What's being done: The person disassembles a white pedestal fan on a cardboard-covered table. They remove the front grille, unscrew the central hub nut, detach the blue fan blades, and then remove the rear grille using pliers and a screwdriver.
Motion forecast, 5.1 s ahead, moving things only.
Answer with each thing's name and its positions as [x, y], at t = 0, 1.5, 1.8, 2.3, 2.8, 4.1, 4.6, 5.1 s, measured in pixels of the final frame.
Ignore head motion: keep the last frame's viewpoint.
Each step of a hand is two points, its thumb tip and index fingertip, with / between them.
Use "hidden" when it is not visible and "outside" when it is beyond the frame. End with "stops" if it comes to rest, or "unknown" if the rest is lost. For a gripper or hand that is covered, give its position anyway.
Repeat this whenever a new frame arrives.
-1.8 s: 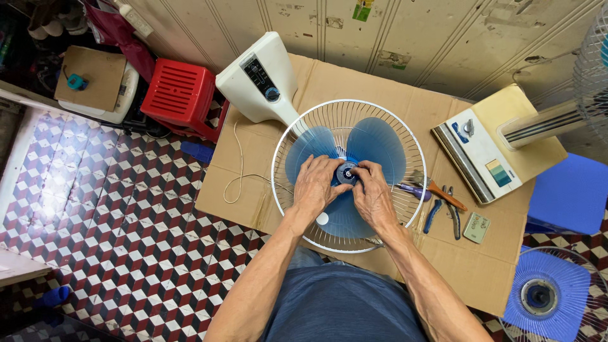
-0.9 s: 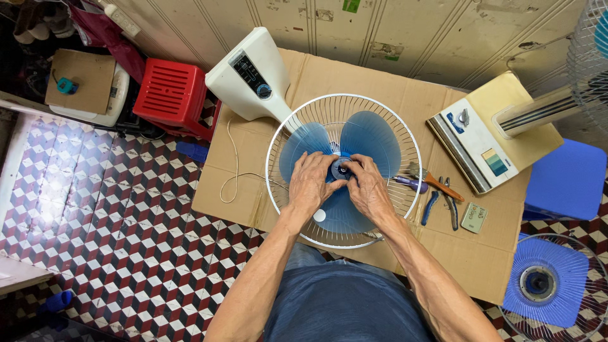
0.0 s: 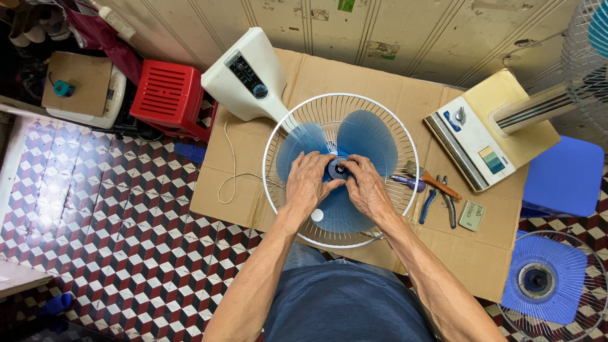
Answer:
right hand: [353, 177]/[344, 162] [352, 176]/[345, 163] [353, 177]/[342, 163] [338, 171]/[345, 161] [339, 171]/[346, 168] [347, 179]/[339, 169] [343, 179]/[343, 172] [342, 177]/[346, 172]

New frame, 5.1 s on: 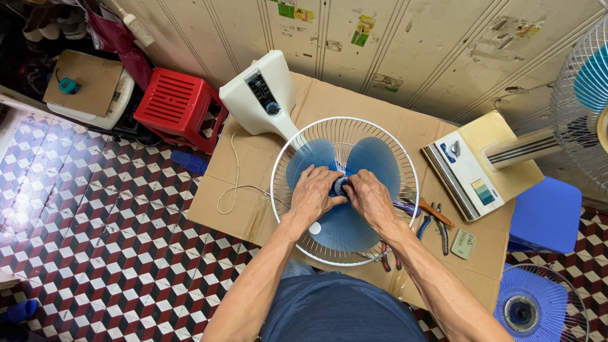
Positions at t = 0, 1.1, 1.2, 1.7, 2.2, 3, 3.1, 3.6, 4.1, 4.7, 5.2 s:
left hand: [344, 202]/[340, 174] [342, 202]/[341, 173] [342, 202]/[341, 173] [342, 201]/[341, 172] [342, 198]/[342, 171] [350, 202]/[348, 171] [349, 202]/[347, 170] [326, 204]/[315, 196] [333, 192]/[331, 198] [341, 198]/[338, 207] [343, 195]/[343, 205]
right hand: [349, 189]/[352, 185] [348, 189]/[348, 182] [348, 190]/[346, 180] [347, 190]/[346, 179] [349, 195]/[348, 185] [384, 190]/[387, 181] [432, 201]/[435, 196] [423, 232]/[427, 230] [380, 200]/[378, 200] [348, 211]/[352, 202] [350, 211]/[344, 209]

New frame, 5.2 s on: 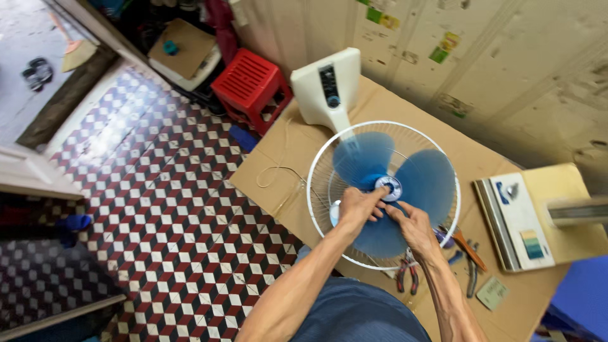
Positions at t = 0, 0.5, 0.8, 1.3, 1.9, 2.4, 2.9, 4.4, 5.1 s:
blue three-blade fan propeller: [388, 188] [465, 205] [522, 294] outside outside outside stops
purple-handled screwdriver: [440, 237] [440, 237] [440, 237] [440, 237] [440, 237] [440, 237] [440, 237] [419, 215] [422, 186]
left hand: [387, 188]/[383, 199] [387, 198]/[387, 192] [420, 235]/[423, 234] [468, 311]/[460, 320] outside outside outside [320, 195]/[323, 209] [375, 181]/[380, 171]
right hand: [390, 206]/[383, 204] [451, 228]/[441, 222] [487, 305]/[478, 295] outside outside outside outside [437, 233]/[440, 226] [434, 186]/[449, 185]

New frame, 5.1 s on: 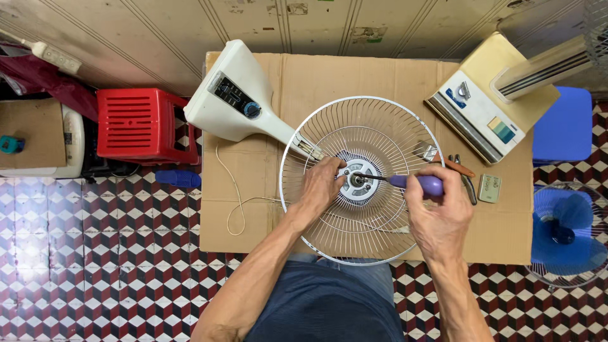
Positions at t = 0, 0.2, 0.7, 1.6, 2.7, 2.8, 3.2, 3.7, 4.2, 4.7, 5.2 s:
purple-handled screwdriver: [399, 181] [379, 176] [370, 175] [368, 172] [353, 163] [352, 163] [357, 158] [362, 161] [369, 145] [355, 156] [361, 154]
left hand: [344, 178]/[343, 165] [343, 180]/[344, 169] [347, 178]/[347, 170] [347, 179]/[348, 167] [346, 173]/[350, 164] [345, 173]/[349, 163] [346, 171]/[348, 161] [364, 169]/[369, 160] [364, 165]/[373, 152] [358, 164]/[366, 150] [363, 166]/[365, 154]
right hand: [413, 180]/[427, 172] [393, 173]/[406, 166] [377, 177]/[390, 167] [361, 166]/[386, 174] [358, 154]/[371, 146] [357, 154]/[366, 144] [365, 151]/[375, 143] [359, 165]/[366, 151] [361, 162]/[359, 150] [358, 159]/[367, 152] [357, 146]/[380, 149]

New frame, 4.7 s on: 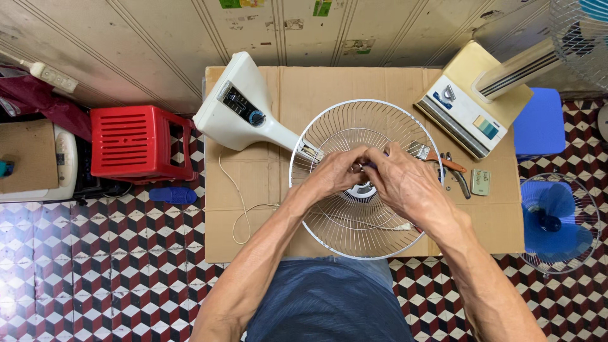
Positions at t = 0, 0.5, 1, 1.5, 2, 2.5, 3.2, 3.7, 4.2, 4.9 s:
purple-handled screwdriver: [366, 166] [372, 164] [378, 162] [363, 165] [369, 168] [365, 167] [371, 165] [370, 167] [365, 168] [371, 169]
left hand: [363, 175]/[370, 161] [368, 176]/[369, 164] [365, 174]/[366, 165] [349, 181]/[354, 167] stops
right hand: [368, 169]/[375, 162] [366, 157]/[387, 158] [365, 156]/[383, 150] [365, 173]/[364, 155] [367, 169]/[370, 153] [369, 160]/[377, 152] [370, 167]/[373, 152] [372, 162]/[380, 152] [370, 164]/[372, 151] [376, 162]/[376, 151]

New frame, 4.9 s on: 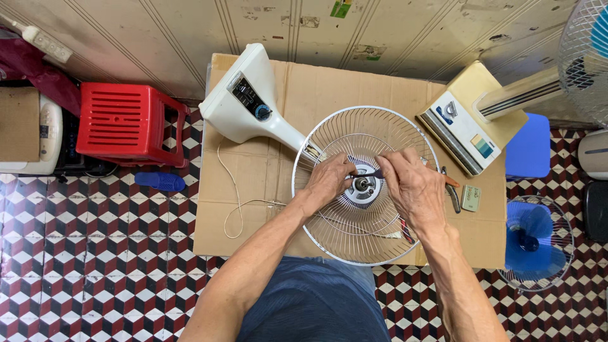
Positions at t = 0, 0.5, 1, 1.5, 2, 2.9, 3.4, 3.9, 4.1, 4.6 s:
purple-handled screwdriver: [377, 174] [377, 172] [379, 170] [378, 173] [379, 169] [506, 183] [488, 232] [488, 243] [514, 231] [483, 230]
left hand: [351, 185]/[355, 172] [351, 184]/[355, 172] [350, 183]/[354, 172] [351, 183]/[355, 172] [350, 183]/[355, 171] [366, 173]/[365, 162] [442, 178]/[456, 178] [432, 178]/[429, 172] [473, 156]/[469, 152] [362, 184]/[360, 181]
right hand: [383, 168]/[384, 157] [382, 170]/[380, 153] [379, 172]/[383, 154] [380, 167]/[389, 158] [384, 168]/[385, 152] [521, 199]/[525, 189] [499, 247]/[489, 239] [497, 258]/[492, 251] [516, 251]/[521, 244] [494, 229]/[496, 225]

